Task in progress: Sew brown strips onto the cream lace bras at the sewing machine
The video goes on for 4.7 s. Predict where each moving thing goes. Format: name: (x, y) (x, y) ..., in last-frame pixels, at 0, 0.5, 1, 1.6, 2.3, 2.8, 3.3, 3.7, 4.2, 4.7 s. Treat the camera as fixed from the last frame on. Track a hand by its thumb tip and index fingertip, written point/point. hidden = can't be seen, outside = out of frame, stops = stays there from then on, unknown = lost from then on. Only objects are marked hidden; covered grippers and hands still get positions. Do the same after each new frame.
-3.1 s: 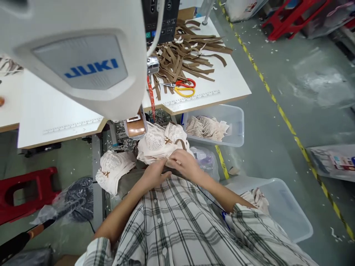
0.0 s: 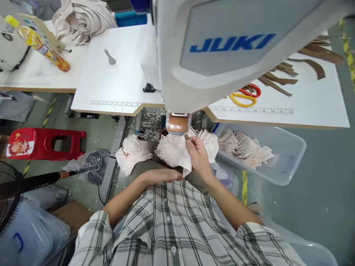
cream lace bra with brown strap: (175, 151) (166, 148) (165, 146) (163, 145) (165, 145) (166, 143) (171, 145) (173, 145) (174, 144) (175, 149)
left hand: (178, 165)/(173, 162) (165, 148)/(166, 145) (174, 158)/(174, 161) (171, 148)/(172, 151) (174, 157)/(173, 154) (174, 150)/(172, 154) (181, 156)/(182, 157) (182, 156)/(180, 157) (185, 150)/(183, 150) (142, 142)/(155, 128)
right hand: (186, 142)/(184, 144) (169, 149)/(170, 151) (175, 162)/(176, 158) (176, 152)/(172, 152) (179, 155)/(177, 158) (184, 152)/(181, 151) (189, 157)/(191, 156) (186, 157)/(185, 155) (186, 152)/(185, 156) (192, 143)/(189, 146)

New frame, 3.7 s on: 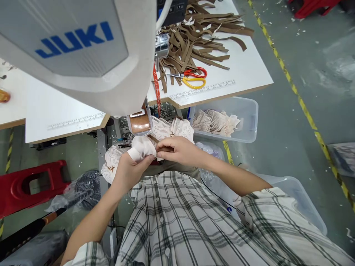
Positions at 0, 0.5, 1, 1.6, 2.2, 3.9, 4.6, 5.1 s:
cream lace bra with brown strap: (143, 148) (144, 147) (141, 153) (128, 132) (128, 133) (129, 138) (130, 132) (133, 133)
left hand: (153, 156)/(154, 157) (155, 149)/(155, 149) (106, 159)/(121, 137) (137, 145)/(141, 133) (142, 144)/(142, 124) (145, 138)/(135, 123) (146, 138)/(138, 120) (148, 141)/(125, 119)
right hand: (159, 155)/(158, 154) (157, 150)/(158, 155) (149, 144)/(148, 147) (144, 125)/(157, 122) (147, 117)/(144, 121) unknown

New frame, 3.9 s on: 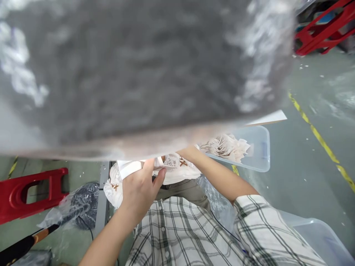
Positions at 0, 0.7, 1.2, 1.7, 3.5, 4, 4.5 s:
cream lace bra with brown strap: (145, 166) (142, 162) (146, 160) (170, 176) (208, 190) (181, 165) (177, 163)
left hand: (161, 168)/(152, 152) (161, 169)/(155, 149) (164, 172)/(144, 149) (186, 215)/(182, 189) (217, 193)/(206, 188) (180, 155)/(166, 140) unknown

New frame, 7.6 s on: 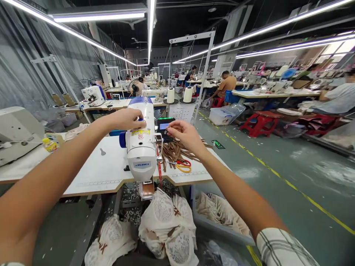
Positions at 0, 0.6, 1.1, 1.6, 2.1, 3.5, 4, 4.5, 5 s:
small blue bobbin: hidden hidden hidden (125, 126) (119, 112) hidden (117, 138) (126, 203) (155, 224)
left hand: (144, 123)/(142, 121) (124, 114)/(121, 117) (128, 113)/(128, 121) (128, 117)/(124, 130) (119, 103)/(114, 119) unknown
right hand: (168, 129)/(168, 126) (136, 121)/(135, 120) (137, 121)/(137, 120) (138, 125)/(137, 126) (129, 124)/(135, 125) (140, 124)/(145, 124) (128, 121)/(129, 120) (126, 183)/(126, 177) (156, 224)/(155, 224)

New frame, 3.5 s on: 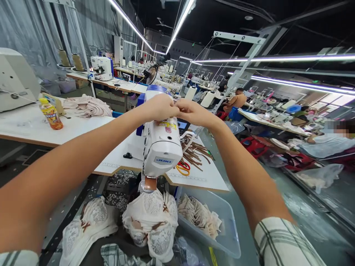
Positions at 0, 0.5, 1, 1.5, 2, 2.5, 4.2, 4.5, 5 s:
small blue bobbin: hidden (147, 122) (133, 193) (153, 217) (153, 214) (153, 210) hidden (161, 218) (159, 218)
thread snips on red cord: hidden hidden hidden hidden hidden hidden hidden (165, 218) (174, 218)
right hand: (169, 113)/(173, 115) (157, 106)/(156, 105) (135, 172)/(136, 166) (155, 218)/(153, 217) (153, 218)/(153, 214) (156, 212)/(155, 213) unknown

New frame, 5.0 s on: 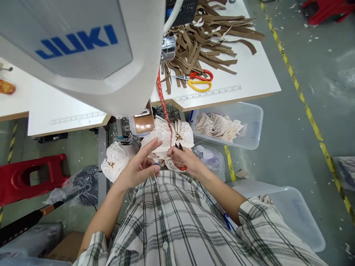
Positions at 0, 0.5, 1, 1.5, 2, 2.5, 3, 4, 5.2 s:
small blue bobbin: (157, 164) (156, 165) (154, 159) (153, 157) (154, 157) (154, 157) stops
thread snips on red cord: (180, 153) (168, 159) (172, 158) (171, 157) stops
left hand: (160, 168)/(158, 139) (158, 169)/(158, 142) (158, 163)/(155, 156) (154, 159)/(155, 155) (155, 160)/(155, 155) (155, 161)/(155, 156) stops
right hand: (173, 147)/(167, 154) (158, 159)/(156, 162) (160, 157)/(160, 161) (158, 159)/(161, 163) (158, 161)/(162, 165) (157, 161)/(161, 165) (158, 160)/(161, 165) (159, 159)/(161, 164) (159, 155)/(158, 155)

